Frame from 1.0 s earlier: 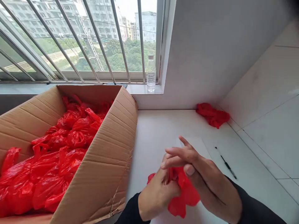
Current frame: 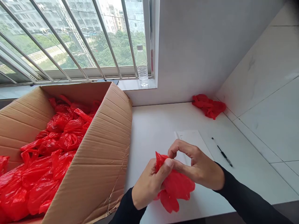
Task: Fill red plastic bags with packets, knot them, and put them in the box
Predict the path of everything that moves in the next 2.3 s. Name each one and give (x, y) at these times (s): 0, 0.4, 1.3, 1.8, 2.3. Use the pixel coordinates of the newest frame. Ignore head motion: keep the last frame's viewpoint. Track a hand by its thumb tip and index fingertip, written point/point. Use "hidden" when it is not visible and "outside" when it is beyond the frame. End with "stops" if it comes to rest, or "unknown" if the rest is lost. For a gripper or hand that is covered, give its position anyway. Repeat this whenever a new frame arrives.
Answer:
red plastic bag of packets: (174, 184) (172, 179) (170, 179) (174, 178) (171, 176)
left hand: (173, 159)/(170, 182) (161, 152)/(169, 180) (167, 174)/(168, 168) (161, 167)/(167, 153) (160, 196)/(155, 171)
right hand: (171, 161)/(173, 162) (173, 158)/(173, 157) (172, 160)/(165, 150) (170, 157)/(168, 161) (192, 166)/(190, 166)

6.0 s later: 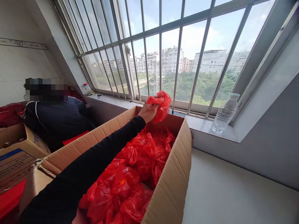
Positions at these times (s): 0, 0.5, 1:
red plastic bag of packets: (159, 106) (192, 159) outside

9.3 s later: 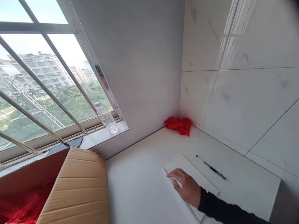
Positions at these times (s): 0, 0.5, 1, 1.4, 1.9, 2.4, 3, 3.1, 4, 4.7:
red plastic bag of packets: (172, 123) (174, 124) (166, 169) outside outside outside outside outside outside outside
right hand: (173, 180)/(167, 176) (175, 127)/(176, 125) (173, 191)/(166, 177) outside outside outside (193, 215)/(193, 216) (191, 223)/(187, 211) outside outside

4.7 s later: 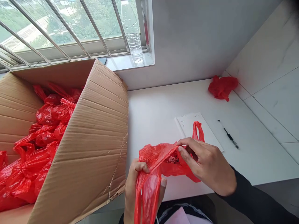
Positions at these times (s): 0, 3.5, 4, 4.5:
left hand: (160, 176)/(149, 176) (150, 160)/(136, 142) (151, 163)/(139, 145) (151, 167)/(141, 149)
right hand: (182, 148)/(179, 148) (166, 148)/(163, 149) unknown

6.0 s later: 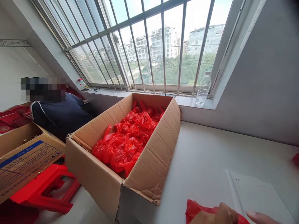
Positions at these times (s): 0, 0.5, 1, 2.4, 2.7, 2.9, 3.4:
red plastic bag of packets: hidden hidden (243, 222) (221, 212) (221, 209) (214, 210) (211, 211)

